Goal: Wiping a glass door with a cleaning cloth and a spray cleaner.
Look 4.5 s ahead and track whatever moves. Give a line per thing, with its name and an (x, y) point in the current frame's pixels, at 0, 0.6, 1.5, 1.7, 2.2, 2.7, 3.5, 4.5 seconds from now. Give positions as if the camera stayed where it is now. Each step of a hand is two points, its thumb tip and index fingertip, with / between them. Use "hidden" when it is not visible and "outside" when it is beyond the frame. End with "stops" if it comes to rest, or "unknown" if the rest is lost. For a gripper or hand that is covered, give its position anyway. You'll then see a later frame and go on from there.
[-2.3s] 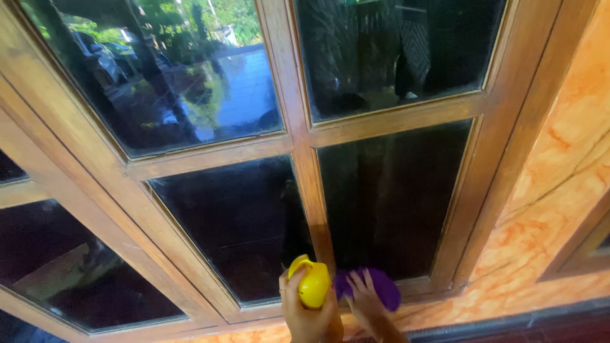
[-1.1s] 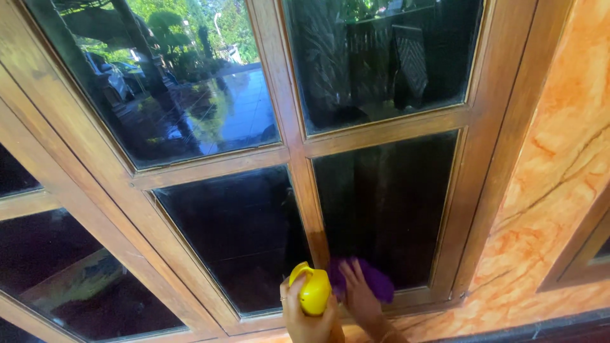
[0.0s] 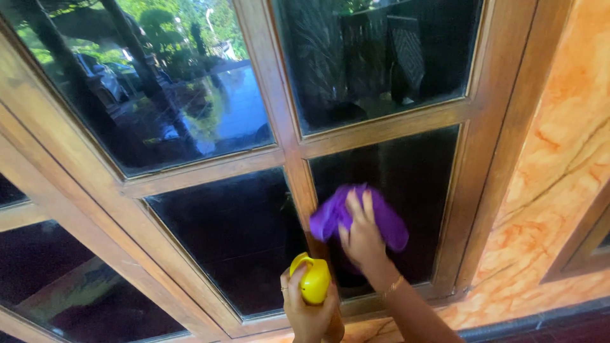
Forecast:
yellow spray can: (319, 298) (317, 301) (321, 304) (321, 303) (321, 301) (321, 304) (323, 307) (327, 313)
purple cleaning cloth: (360, 217) (372, 300) (413, 240) (402, 279) (417, 202) (412, 224) (443, 188) (435, 220)
left hand: (329, 282)/(305, 265) (328, 287)/(305, 270) (331, 288)/(308, 270) (331, 288)/(308, 269) (331, 287)/(307, 268) (332, 289)/(309, 270) (333, 293)/(309, 275) (338, 300)/(315, 281)
right hand: (341, 226)/(348, 200) (356, 312)/(361, 292) (388, 240)/(396, 237) (387, 276)/(392, 257) (388, 195)/(402, 176) (382, 223)/(378, 209) (414, 171)/(463, 158) (391, 213)/(440, 194)

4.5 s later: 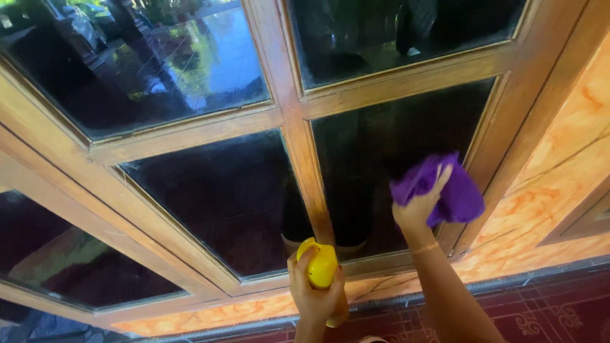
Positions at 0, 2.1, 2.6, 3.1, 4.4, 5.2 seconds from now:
yellow spray can: (325, 281) (516, 211) (609, 181) outside outside outside
purple cleaning cloth: (440, 191) hidden outside outside outside outside
left hand: (336, 268)/(313, 250) (542, 210)/(510, 187) outside/(601, 153) outside outside outside

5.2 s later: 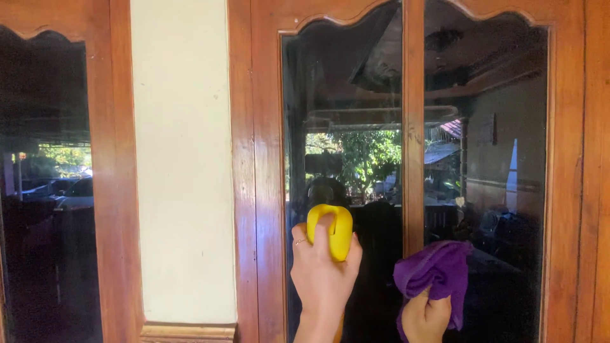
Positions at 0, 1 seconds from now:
purple cleaning cloth: (434, 276) (408, 243)
left hand: (353, 236)/(330, 215) (349, 254)/(329, 234)
right hand: (425, 276)/(419, 266) (401, 247)/(397, 236)

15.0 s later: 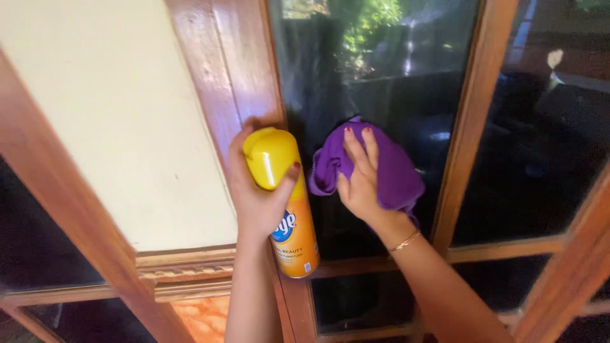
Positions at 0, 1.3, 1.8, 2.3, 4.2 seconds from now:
purple cleaning cloth: (369, 169) (345, 162) (317, 57) (355, 19) hidden
left hand: (292, 164)/(250, 129) (287, 165)/(253, 127) (285, 172)/(250, 134) (282, 172)/(247, 137) (282, 176)/(248, 140)
right hand: (342, 171)/(344, 139) (312, 163)/(311, 132) (288, 75)/(289, 28) (321, 32)/outside unknown

